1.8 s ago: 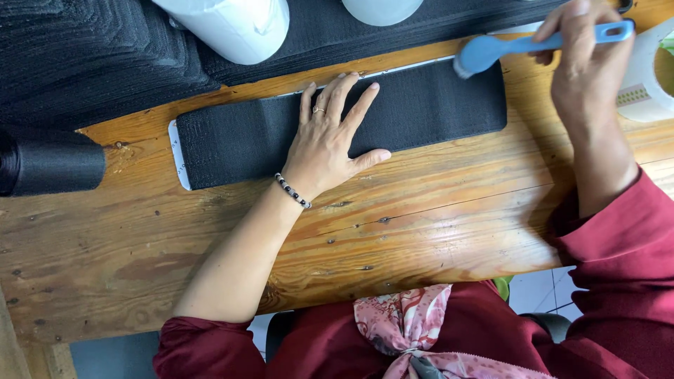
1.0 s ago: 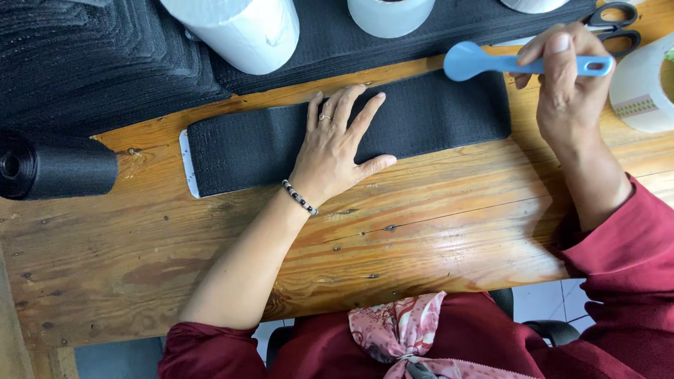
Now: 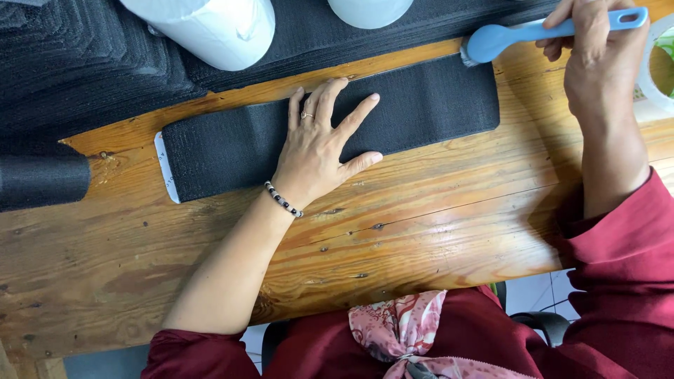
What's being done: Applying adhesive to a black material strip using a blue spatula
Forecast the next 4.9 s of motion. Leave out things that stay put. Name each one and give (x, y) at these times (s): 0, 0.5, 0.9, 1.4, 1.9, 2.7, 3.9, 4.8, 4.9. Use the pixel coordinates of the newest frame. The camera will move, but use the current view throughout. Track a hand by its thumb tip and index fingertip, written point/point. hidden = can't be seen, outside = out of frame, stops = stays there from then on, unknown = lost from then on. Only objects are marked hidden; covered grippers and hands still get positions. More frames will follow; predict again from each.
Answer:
light blue long-handled brush: (548, 31) (490, 58) (458, 83) (543, 34) (530, 41) (539, 55) (541, 30) (544, 42) (545, 62)
right hand: outside/(548, 28) (515, 24)/(491, 53) (472, 54)/(454, 81) outside/(547, 28) outside/(530, 38) (555, 15)/(539, 50) outside/(560, 25) outside/(563, 34) (573, 19)/(551, 50)

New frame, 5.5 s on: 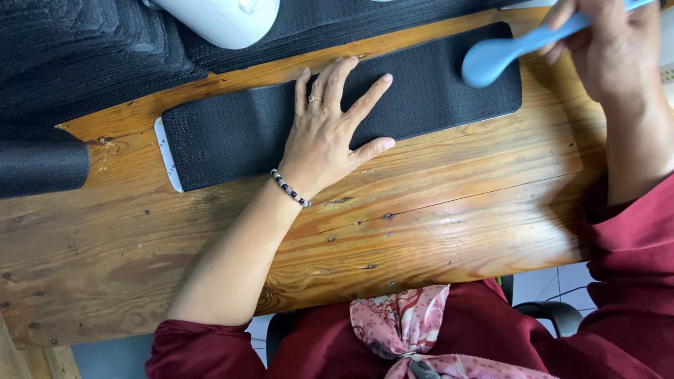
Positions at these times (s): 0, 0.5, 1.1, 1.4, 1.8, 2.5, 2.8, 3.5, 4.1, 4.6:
light blue long-handled brush: (548, 35) (552, 47) (527, 21) (452, 55) (517, 4) (501, 29) (530, 20) (544, 15) (537, 43) (479, 91)
left hand: (394, 139)/(389, 78) (395, 139)/(389, 78) (394, 140)/(389, 78) (394, 140)/(380, 88) (379, 147)/(382, 87) (365, 146)/(370, 83) (367, 146)/(363, 79) stops
right hand: outside/(555, 24) outside/(560, 36) outside/(528, 14) (466, 17)/(445, 49) outside outside/(511, 26) outside/(531, 16) outside/(550, 10) outside/(529, 39) (483, 53)/(471, 92)

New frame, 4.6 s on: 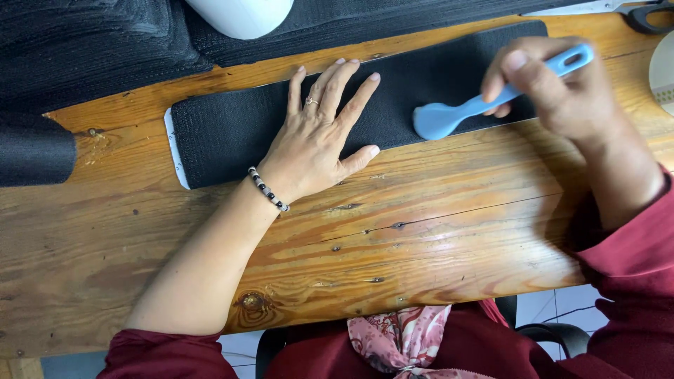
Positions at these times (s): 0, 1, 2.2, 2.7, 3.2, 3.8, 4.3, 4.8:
light blue long-handled brush: (497, 97) (503, 48) (549, 18) (569, 24) (612, 11) (571, 20) (608, 13) (598, 16)
right hand: (504, 57)/(487, 98) (526, 18)/(505, 40) outside/(566, 10) outside/(592, 22) (572, 7)/(570, 29) (523, 58)/(564, 47) (545, 34)/(564, 42) (541, 41)/(568, 38)

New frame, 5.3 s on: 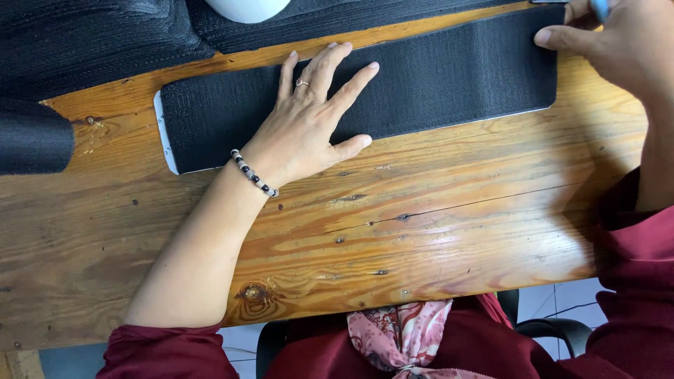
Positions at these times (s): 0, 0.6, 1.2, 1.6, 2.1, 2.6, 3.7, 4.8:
light blue long-handled brush: (600, 8) (599, 12) (602, 14) (604, 15) (601, 13) hidden (554, 33) hidden
left hand: (366, 139)/(375, 67) (360, 141)/(371, 68) (358, 141)/(370, 66) (362, 142)/(372, 68) (367, 140)/(375, 68) (366, 138)/(390, 83) stops

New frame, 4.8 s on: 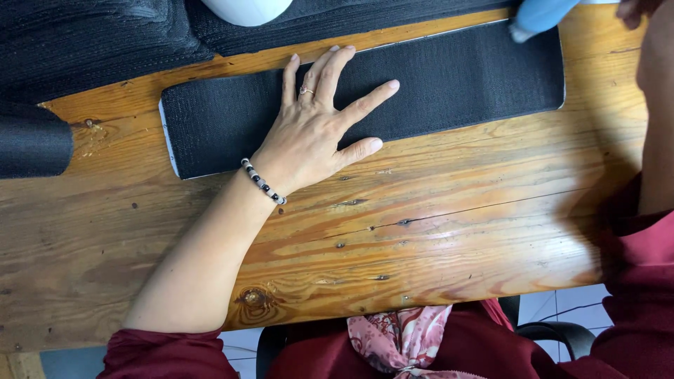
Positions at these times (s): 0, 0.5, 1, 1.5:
light blue long-handled brush: hidden (545, 18) (520, 32) (499, 34)

